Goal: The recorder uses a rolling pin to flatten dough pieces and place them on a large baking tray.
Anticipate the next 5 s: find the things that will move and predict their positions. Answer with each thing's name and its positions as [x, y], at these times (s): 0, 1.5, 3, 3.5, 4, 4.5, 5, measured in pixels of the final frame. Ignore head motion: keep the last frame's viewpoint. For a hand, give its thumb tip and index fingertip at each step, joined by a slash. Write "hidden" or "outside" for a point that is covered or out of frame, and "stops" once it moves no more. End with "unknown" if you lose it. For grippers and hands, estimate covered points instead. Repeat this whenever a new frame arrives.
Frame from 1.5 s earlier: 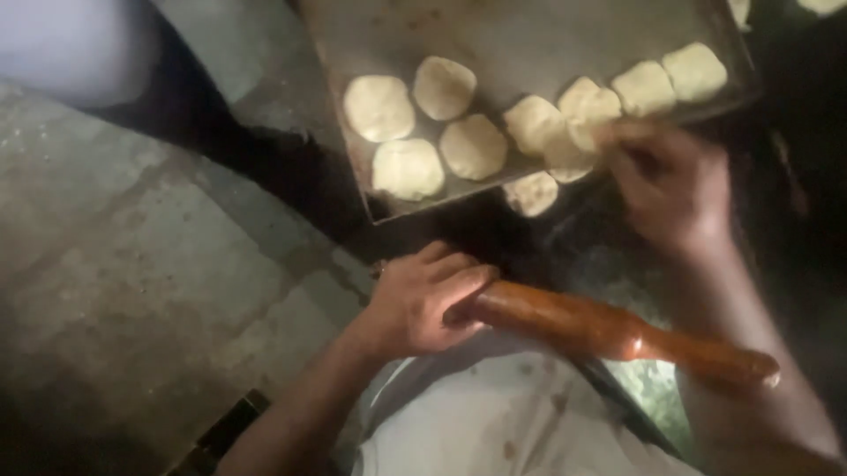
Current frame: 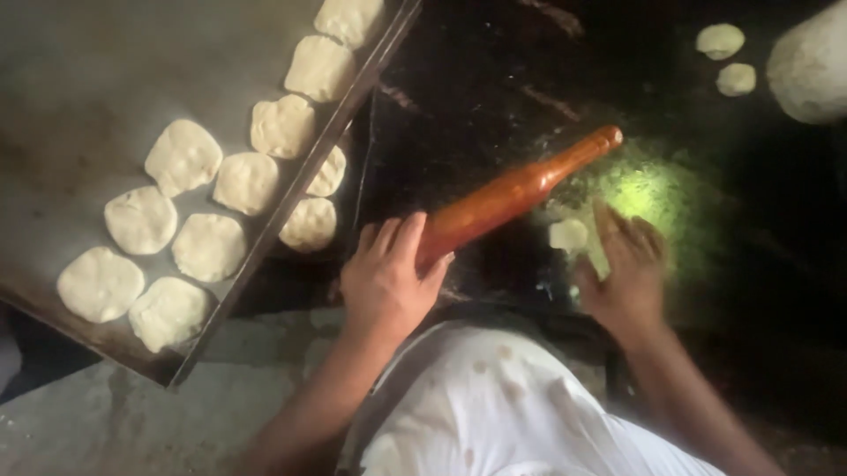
wooden rolling pin: [487, 208] [381, 321] [445, 229] [520, 223] [505, 243] [403, 316] [319, 335]
dough piece: [568, 235] [390, 195] [195, 87] stops
dough piece: [720, 41] hidden [535, 212] [548, 243] [548, 243] [492, 235] [169, 46]
left hand: [447, 258]/[421, 212] [343, 352]/[307, 310] [413, 275]/[377, 232] [482, 247]/[481, 198] [465, 259]/[484, 217] [360, 348]/[347, 294] [284, 382]/[255, 340]
right hand: [568, 263]/[578, 212] [405, 170]/[403, 162] [562, 228]/[559, 199] [610, 247]/[610, 237] [605, 231]/[601, 229] [533, 212]/[540, 200] [234, 29]/[225, 34]

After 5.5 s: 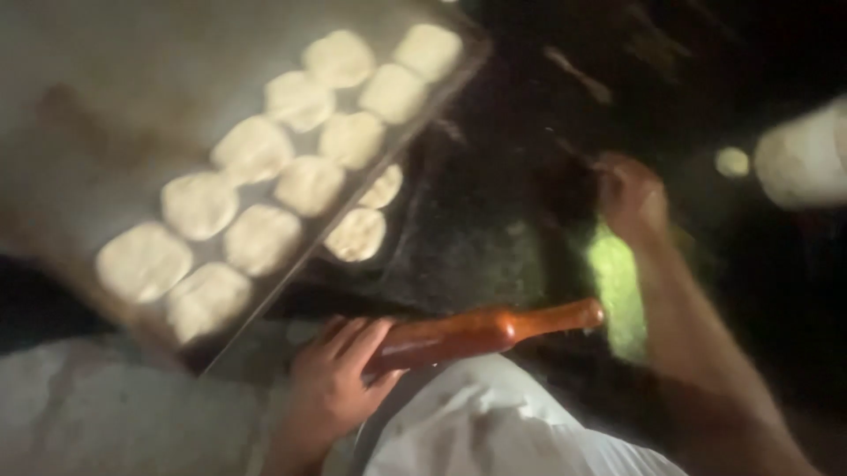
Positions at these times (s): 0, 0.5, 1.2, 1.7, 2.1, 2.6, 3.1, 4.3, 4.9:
wooden rolling pin: [443, 338] [501, 288] [555, 287] [567, 292] [529, 362] [421, 379] [396, 381] [334, 360] [163, 434]
dough piece: [732, 163] [656, 233] [590, 313] [590, 313] [592, 301] [363, 29] [333, 41] [265, 52] [265, 52]
left hand: [400, 371]/[391, 319] [462, 325]/[448, 278] [520, 303]/[534, 258] [535, 310]/[553, 269] [477, 372]/[501, 328] [374, 414]/[351, 365] [368, 415]/[339, 372] [329, 419]/[277, 399] [183, 469]/[154, 474]
right hand: [618, 175]/[609, 163] [654, 240]/[665, 218] [656, 309]/[653, 302] [654, 298]/[651, 294] [595, 298]/[599, 284] [419, 25]/[418, 12] [377, 82]/[356, 53] [419, 123]/[405, 120] [326, 100]/[330, 94]

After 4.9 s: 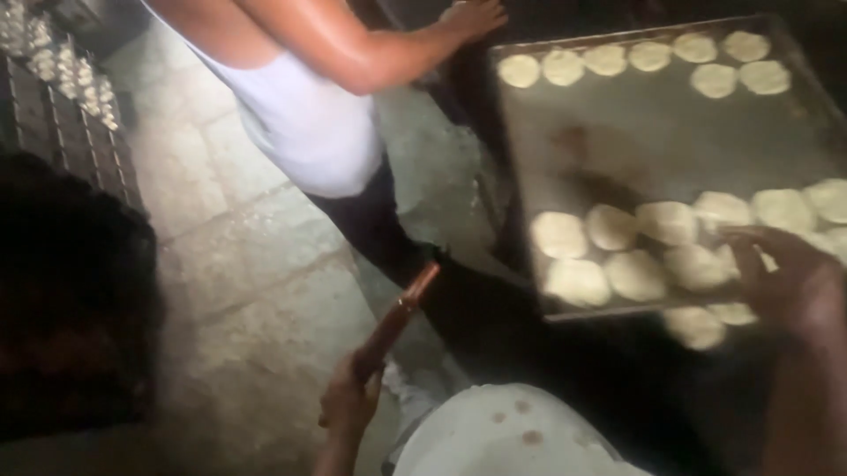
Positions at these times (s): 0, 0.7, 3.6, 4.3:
wooden rolling pin: [384, 337] [322, 294] hidden [474, 300]
left hand: [376, 371]/[358, 356] outside/[464, 4] [562, 14]/[567, 8] [599, 32]/[638, 29]
right hand: [737, 240]/[731, 236] outside outside [779, 418]/[838, 409]

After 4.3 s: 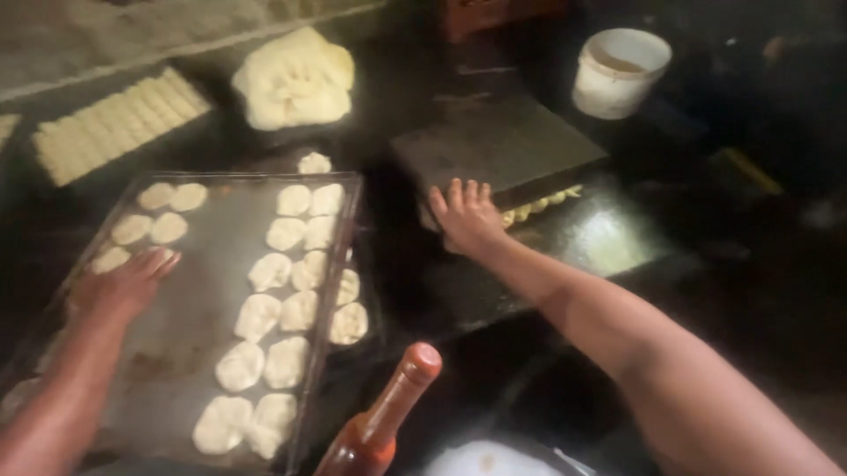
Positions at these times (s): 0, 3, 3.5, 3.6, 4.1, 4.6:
wooden rolling pin: [364, 443] [444, 274] [391, 313] [382, 320] [339, 352] [377, 340]
small dark metal tray: [500, 152] hidden [419, 34] outside hidden hidden
batch of yellow dough balls: [532, 206] [560, 188] stops
left hand: [106, 293]/[122, 261] [485, 327]/[449, 316] unknown

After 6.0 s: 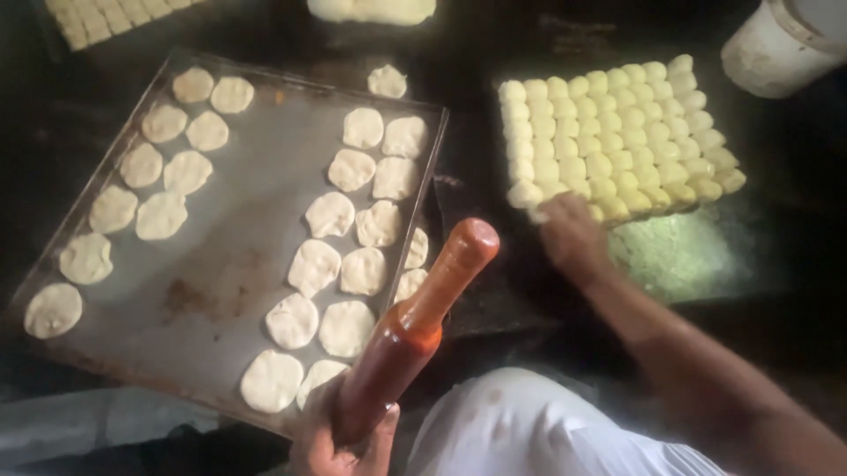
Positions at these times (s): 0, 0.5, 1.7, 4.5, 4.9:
wooden rolling pin: [388, 364] [437, 315] [470, 304] [556, 280] [505, 296]
left hand: [394, 405]/[351, 377] [432, 366]/[394, 330] [466, 347]/[434, 308] [564, 339]/[528, 325] [523, 341]/[490, 324]
right hand: [539, 223]/[535, 216] [519, 236]/[529, 191] [819, 268]/[825, 290] [641, 88]/[640, 54] [542, 107]/[539, 65]

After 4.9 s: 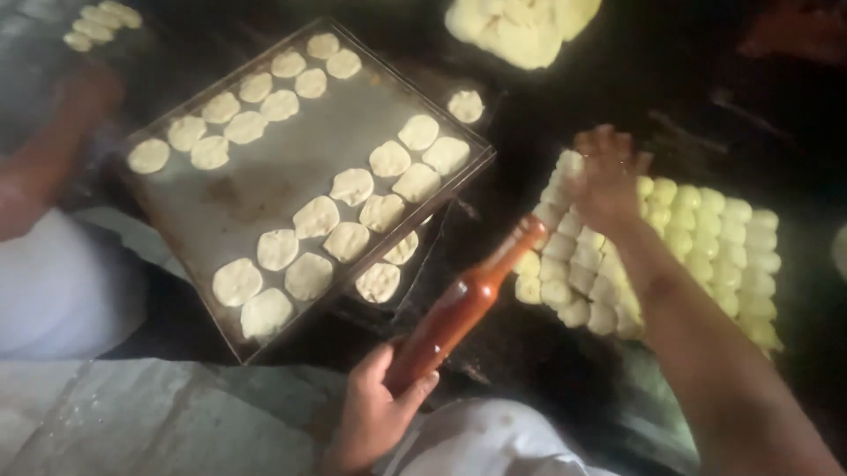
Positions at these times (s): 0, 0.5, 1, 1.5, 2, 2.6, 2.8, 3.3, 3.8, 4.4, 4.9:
wooden rolling pin: [441, 328] [419, 301] [419, 292] [403, 301] [413, 303] [466, 316] [509, 321] [582, 347] [601, 355] [526, 378] [375, 358]
dough piece: hidden hidden hidden hidden hidden [639, 345] [631, 370] [652, 372] [652, 372] [624, 370] [526, 300]
left hand: [434, 376]/[415, 346] [400, 347]/[388, 310] [392, 339]/[383, 310] [378, 345]/[370, 307] [387, 350]/[381, 313] [439, 356]/[429, 321] [483, 349]/[471, 313] [544, 360]/[559, 320] [580, 358]/[577, 319] [474, 388]/[500, 340] [332, 384]/[306, 342]
right hand: [568, 183]/[583, 144] [535, 279]/[538, 246] [673, 305]/[703, 281] [641, 363]/[699, 365] [526, 317]/[519, 296] [632, 368]/[631, 341] [627, 397]/[636, 358] [683, 410]/[684, 389] [713, 369]/[713, 366] [634, 379]/[645, 377] [577, 290]/[570, 279]

